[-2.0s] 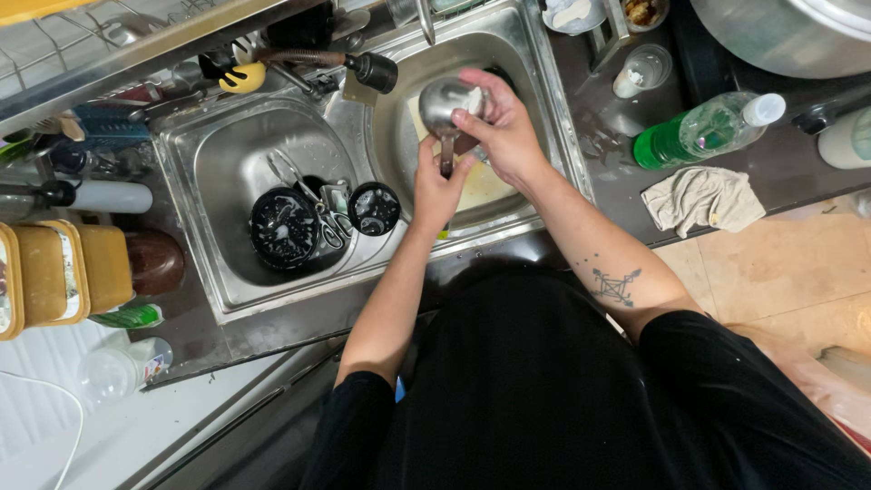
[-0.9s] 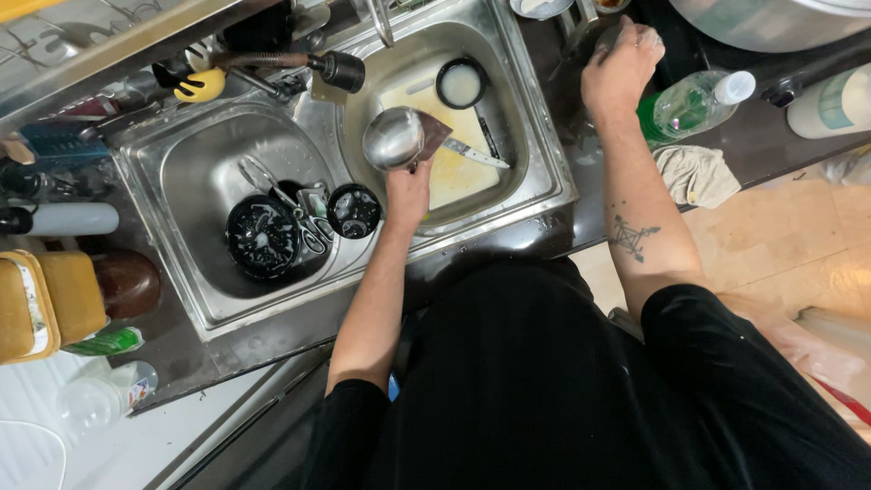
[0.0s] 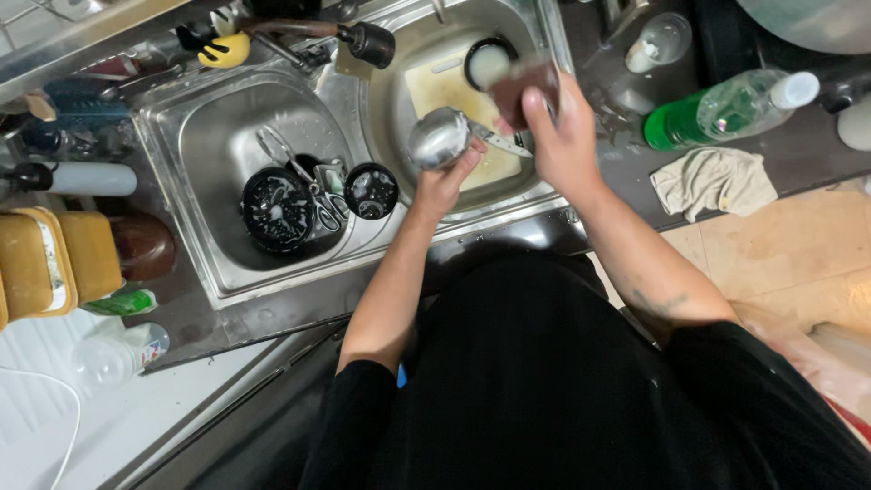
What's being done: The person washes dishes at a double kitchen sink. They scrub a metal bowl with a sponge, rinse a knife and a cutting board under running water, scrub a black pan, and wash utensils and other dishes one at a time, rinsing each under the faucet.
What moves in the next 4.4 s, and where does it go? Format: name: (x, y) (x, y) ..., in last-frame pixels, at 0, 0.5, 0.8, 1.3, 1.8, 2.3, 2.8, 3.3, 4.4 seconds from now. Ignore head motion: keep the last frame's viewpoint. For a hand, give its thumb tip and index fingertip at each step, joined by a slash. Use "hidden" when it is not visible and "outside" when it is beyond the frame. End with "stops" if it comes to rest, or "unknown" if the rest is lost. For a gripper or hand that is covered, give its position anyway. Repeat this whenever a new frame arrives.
steel ladle with grey and green handle: (440, 142) (436, 139) (447, 118) (445, 120) (443, 121) (482, 117) (446, 86) (429, 131) (448, 133)
yellow and brown sponge: (523, 93) (589, 296) hidden hidden hidden hidden hidden hidden hidden
left hand: (477, 154)/(477, 148) (447, 172)/(480, 142) (414, 124)/(463, 106) (424, 119)/(462, 99) (433, 110)/(428, 116) (388, 82)/(374, 72) (337, 61)/(325, 45) (388, 60)/(392, 52) (422, 100)/(426, 106)
right hand: (530, 93)/(517, 79) (542, 225)/(545, 172) (468, 121)/(465, 97) (433, 118)/(419, 91) (462, 77)/(449, 95) (504, 64)/(493, 82) (447, 42)/(447, 63) (392, 51)/(409, 33) (475, 73)/(462, 94)

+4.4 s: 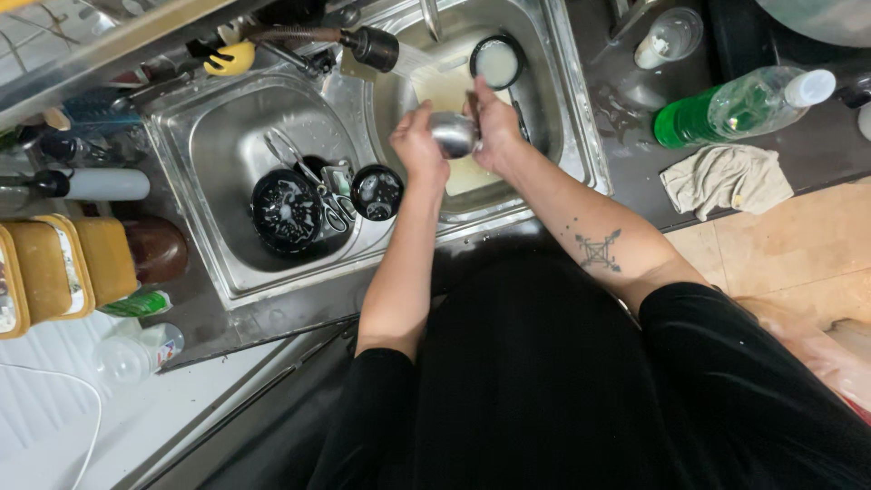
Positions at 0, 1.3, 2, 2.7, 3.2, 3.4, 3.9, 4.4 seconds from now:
steel ladle with grey and green handle: (453, 135) (475, 83) (471, 124) (482, 127) (465, 156) (460, 154) (440, 146) (399, 139)
yellow and brown sponge: hidden hidden (500, 52) (515, 79) (492, 116) (490, 122) (478, 103) (477, 100)
left hand: (426, 103)/(431, 109) (452, 132)/(454, 129) (486, 170)/(474, 177) (482, 165)/(475, 171) (443, 192)/(435, 186) (439, 191)/(429, 181) (436, 188)/(429, 190) (405, 165)/(413, 178)
right hand: (480, 74)/(467, 95) (460, 78)/(454, 96) (487, 40)/(469, 43) (506, 63)/(490, 65) (505, 131)/(502, 118) (500, 136)/(481, 127) (473, 120)/(468, 91) (405, 52)/(402, 44)

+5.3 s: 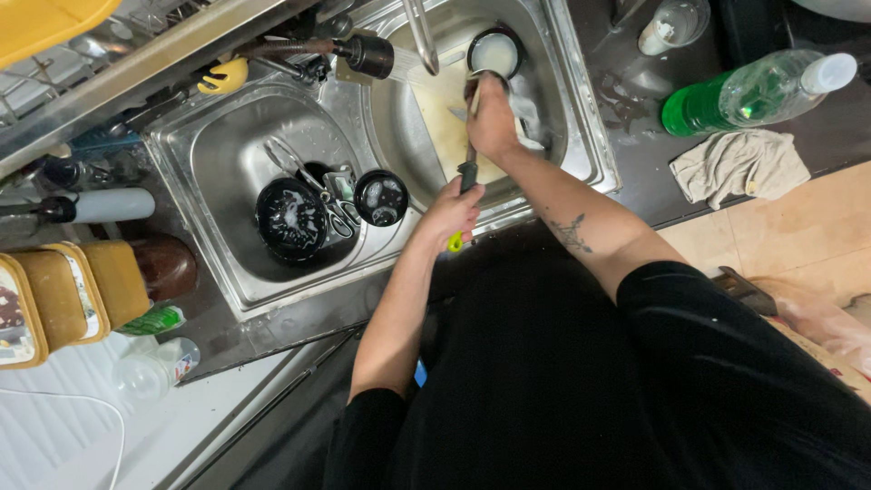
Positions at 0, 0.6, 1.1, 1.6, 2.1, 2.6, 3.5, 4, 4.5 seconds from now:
steel ladle with grey and green handle: (470, 152) (432, 135) (432, 157) (443, 152) (487, 155) (474, 134) (486, 124) (475, 161) (385, 195)
yellow and brown sponge: (476, 95) (502, 99) (500, 99) (497, 98) (495, 97) (468, 113) (471, 156) (446, 134) (454, 184)
left hand: (484, 187)/(475, 188) (447, 178)/(437, 177) (443, 209)/(436, 208) (450, 204)/(450, 207) (494, 206)/(490, 205) (480, 182)/(463, 177) (475, 176)/(458, 159) (463, 152)/(465, 142) (314, 177)/(340, 181)
right hand: (473, 101)/(470, 83) (495, 100)/(497, 109) unknown

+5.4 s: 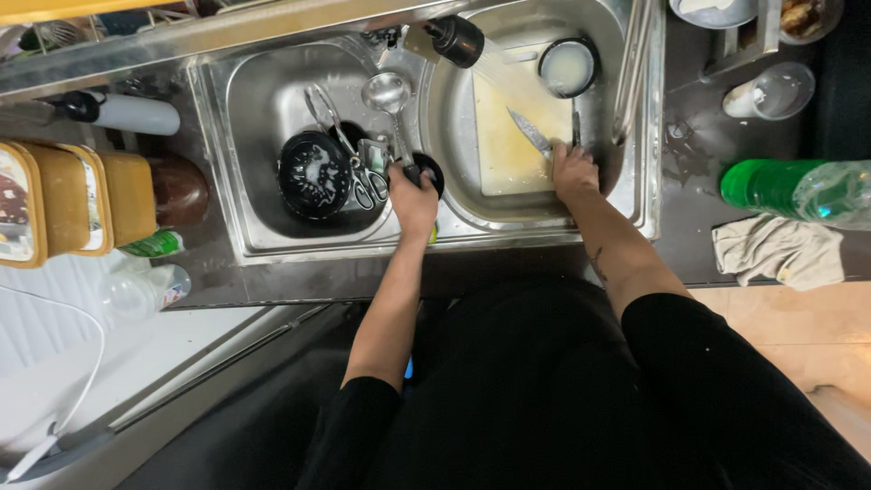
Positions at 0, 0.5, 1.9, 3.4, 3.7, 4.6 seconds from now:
yellow and brown sponge: (555, 152) (542, 157) (531, 143) (562, 145) (560, 151) (545, 149)
white-handled knife: (538, 139) (537, 135) (551, 136) (359, 184) (355, 168) (354, 147)
black-handled knife: (576, 125) (576, 125) (576, 125) (576, 125) (570, 124) (519, 96)
left hand: (425, 171)/(399, 159) (443, 173)/(410, 160) (534, 178)/(525, 171) (377, 213)/(361, 200) (365, 210)/(351, 198) (536, 117)/(546, 123)
right hand: (559, 162)/(563, 140) (534, 140)/(544, 146) (522, 144)/(516, 141) (547, 151)/(562, 146) (547, 142)/(549, 150) (534, 158)/(543, 133)

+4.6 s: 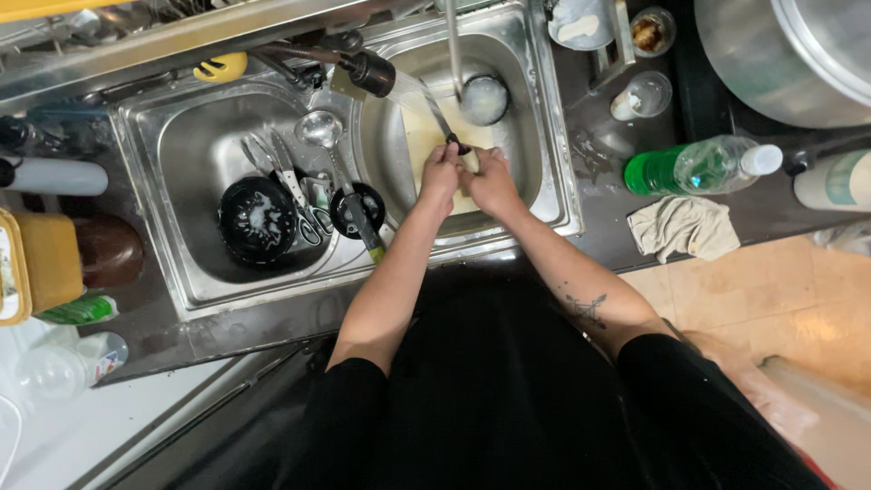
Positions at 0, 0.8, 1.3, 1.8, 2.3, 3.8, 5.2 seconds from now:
yellow and brown sponge: (470, 163) (454, 167) (444, 173) (485, 118) (436, 91) hidden (448, 202)
black-handled knife: (442, 122) (456, 145) (441, 157) (442, 166) (390, 152) (457, 152) (379, 140)
left hand: (455, 135)/(466, 140) (452, 186)/(442, 180) (435, 197)/(429, 194) (430, 205)/(425, 203) (396, 191)/(392, 189) (450, 193)/(443, 177) (396, 154)/(399, 170)
right hand: (462, 173)/(466, 150) (450, 155)/(449, 155) (433, 154)/(443, 149) (477, 101)/(477, 106) (424, 81)/(415, 92) (458, 174)/(444, 177) (433, 200)/(438, 191)

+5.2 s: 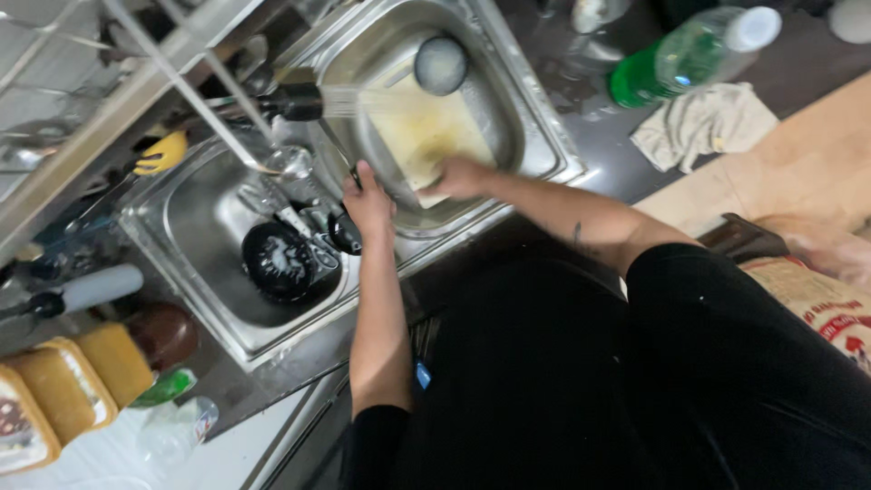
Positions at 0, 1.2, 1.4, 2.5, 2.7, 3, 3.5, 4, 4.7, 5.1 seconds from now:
yellow and brown sponge: (433, 191) hidden hidden hidden hidden hidden hidden (406, 153) hidden hidden
black-handled knife: (343, 157) (330, 225) (329, 229) (336, 232) stops
small black bowl: (441, 65) (477, 129) (462, 141) (385, 111) (389, 108) (396, 161) (402, 150) (414, 167) (397, 168) (428, 133)
left hand: (363, 164)/(372, 178) (351, 241)/(331, 235) (351, 241)/(329, 234) (339, 77)/(364, 82) (346, 75)/(357, 75) (356, 128)/(370, 134) (354, 145)/(383, 124) (384, 154)/(417, 136) (357, 155)/(379, 143) (413, 154)/(418, 149)
right hand: (415, 195)/(421, 182) (456, 171)/(461, 159) (457, 193)/(459, 169) (379, 1)/(404, 3) unknown

